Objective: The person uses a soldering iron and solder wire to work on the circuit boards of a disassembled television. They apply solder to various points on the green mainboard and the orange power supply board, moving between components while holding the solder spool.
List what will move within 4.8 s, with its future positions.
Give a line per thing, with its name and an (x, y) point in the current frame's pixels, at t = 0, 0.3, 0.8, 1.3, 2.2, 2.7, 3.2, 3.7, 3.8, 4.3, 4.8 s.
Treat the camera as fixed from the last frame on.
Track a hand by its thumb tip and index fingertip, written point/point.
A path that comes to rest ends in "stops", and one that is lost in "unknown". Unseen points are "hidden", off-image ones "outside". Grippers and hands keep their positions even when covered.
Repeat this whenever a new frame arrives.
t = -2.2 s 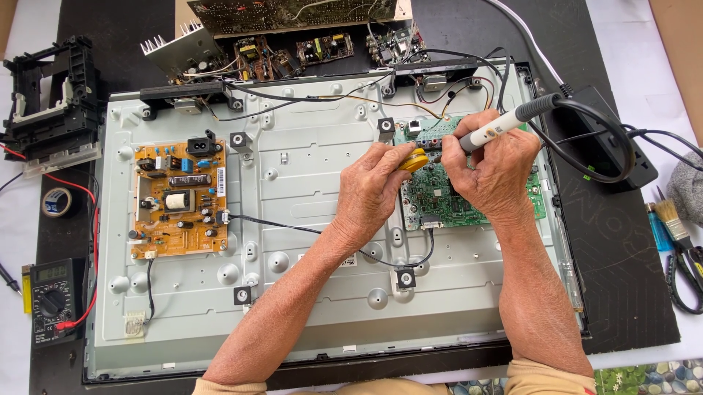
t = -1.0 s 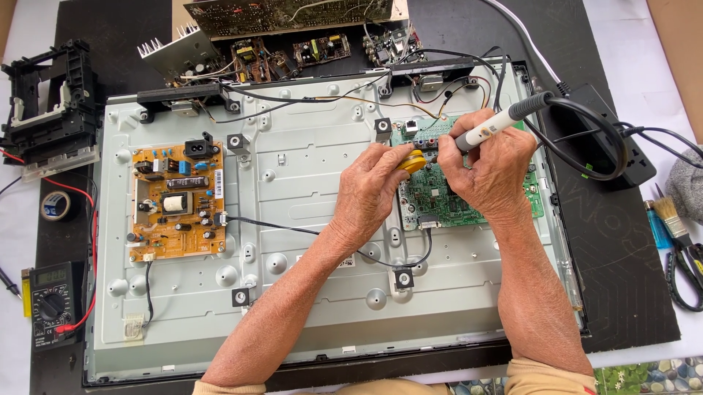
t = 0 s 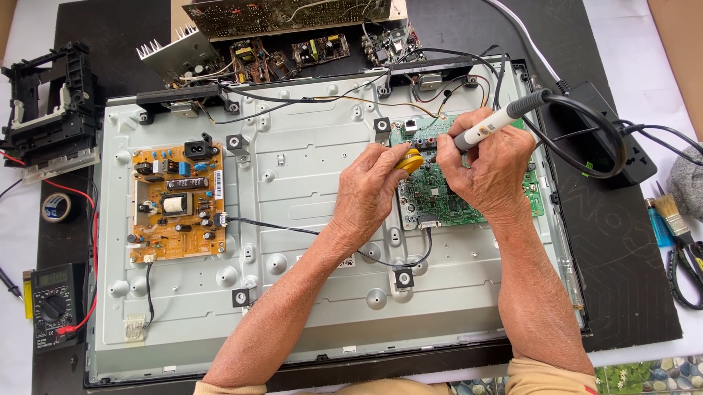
white and grey soldering iron: (488, 126) (519, 125) (499, 122) (488, 124) (487, 123) (485, 122) stops
yellow solder wire spool: (410, 161) (409, 159) (415, 170) (413, 172) stops
left hand: (406, 168)/(408, 145) (404, 169)/(406, 142) (411, 178)/(414, 151) (407, 179)/(413, 154) (410, 183)/(415, 158) stops
right hand: (440, 131)/(454, 136) (460, 130)/(469, 138) (448, 134)/(460, 141) (441, 138)/(454, 144) (440, 139)/(451, 149) (438, 141)/(451, 147) (439, 139)/(452, 147) (437, 140)/(449, 148) (437, 140)/(449, 148) (440, 136)/(452, 146) (441, 135)/(453, 146)

